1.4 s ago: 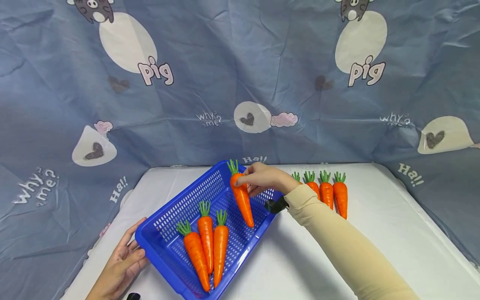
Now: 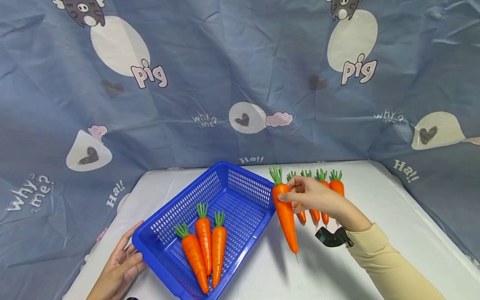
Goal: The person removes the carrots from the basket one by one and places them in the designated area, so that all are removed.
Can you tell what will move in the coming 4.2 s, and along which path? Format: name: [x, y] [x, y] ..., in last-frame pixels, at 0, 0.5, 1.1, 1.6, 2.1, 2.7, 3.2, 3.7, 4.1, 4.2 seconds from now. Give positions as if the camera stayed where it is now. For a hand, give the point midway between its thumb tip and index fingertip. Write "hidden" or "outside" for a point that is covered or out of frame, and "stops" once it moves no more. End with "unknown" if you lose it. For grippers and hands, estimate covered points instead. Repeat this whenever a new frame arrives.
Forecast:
orange toy carrot: [285, 212] [300, 227] [310, 244] [314, 249] [316, 251] [316, 258] [315, 261] [315, 259] stops
right hand: [277, 195] [291, 209] [303, 225] [307, 231] [308, 235] [310, 244] [310, 248] [307, 245] stops

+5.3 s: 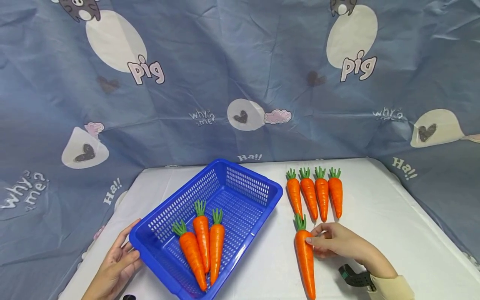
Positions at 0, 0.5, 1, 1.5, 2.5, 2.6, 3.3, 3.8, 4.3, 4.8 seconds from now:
orange toy carrot: [305, 257] [301, 236] stops
orange toy carrot: [216, 246] [216, 246] [216, 246] [216, 246] [216, 246] [216, 246] [217, 245] [217, 246] [220, 234] [221, 228]
right hand: [304, 240] [305, 225] [253, 201] [211, 205] [210, 217] [210, 218] [210, 214] [213, 226] [214, 216] [214, 211]

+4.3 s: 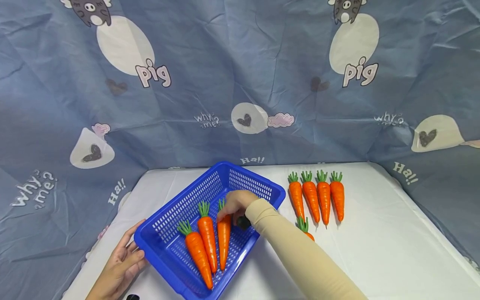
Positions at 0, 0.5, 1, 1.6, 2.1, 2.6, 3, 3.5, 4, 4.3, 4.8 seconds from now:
orange toy carrot: [223, 235] [224, 229] [222, 215] [235, 193] [258, 186] [286, 192] [305, 204] [325, 217] [333, 238] [335, 246] [335, 257]
right hand: [217, 218] [217, 212] [213, 202] [227, 180] [249, 173] [277, 179] [298, 187] [317, 201] [325, 222] [327, 230] [326, 240]

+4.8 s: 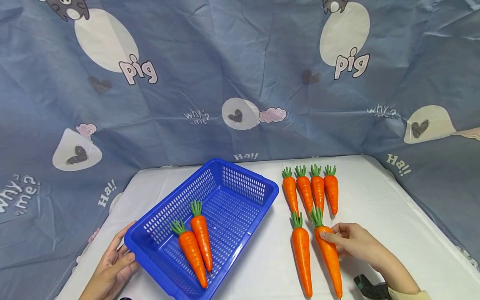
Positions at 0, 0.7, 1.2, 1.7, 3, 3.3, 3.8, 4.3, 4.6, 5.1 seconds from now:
orange toy carrot: [329, 252] [330, 262] [326, 259] [323, 256] [321, 255] [321, 255] [319, 255] [317, 251] stops
right hand: [319, 236] [319, 247] [318, 244] [316, 242] [314, 241] [314, 240] [318, 237] [306, 215] [278, 204] [229, 199]

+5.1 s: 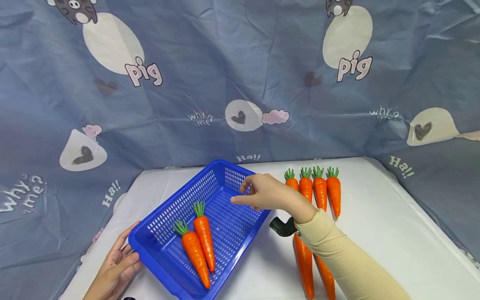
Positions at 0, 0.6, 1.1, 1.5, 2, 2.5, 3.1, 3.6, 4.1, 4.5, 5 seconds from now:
orange toy carrot: [204, 237] [204, 237] [204, 237] [205, 237] [208, 237] [218, 228] stops
right hand: [233, 199] [200, 207] [192, 215] [196, 224] [199, 223] [208, 215] [210, 215] [210, 213] [210, 213] stops

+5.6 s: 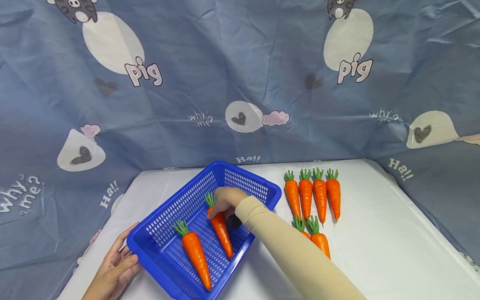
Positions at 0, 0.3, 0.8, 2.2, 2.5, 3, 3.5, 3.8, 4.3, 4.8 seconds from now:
orange toy carrot: [220, 226] [221, 220] [224, 215] [225, 204] [232, 200] [243, 199] [254, 200] [260, 200] [272, 200] [283, 203]
right hand: [209, 213] [209, 206] [212, 202] [214, 193] [221, 189] [232, 186] [242, 186] [248, 186] [261, 185] [272, 187]

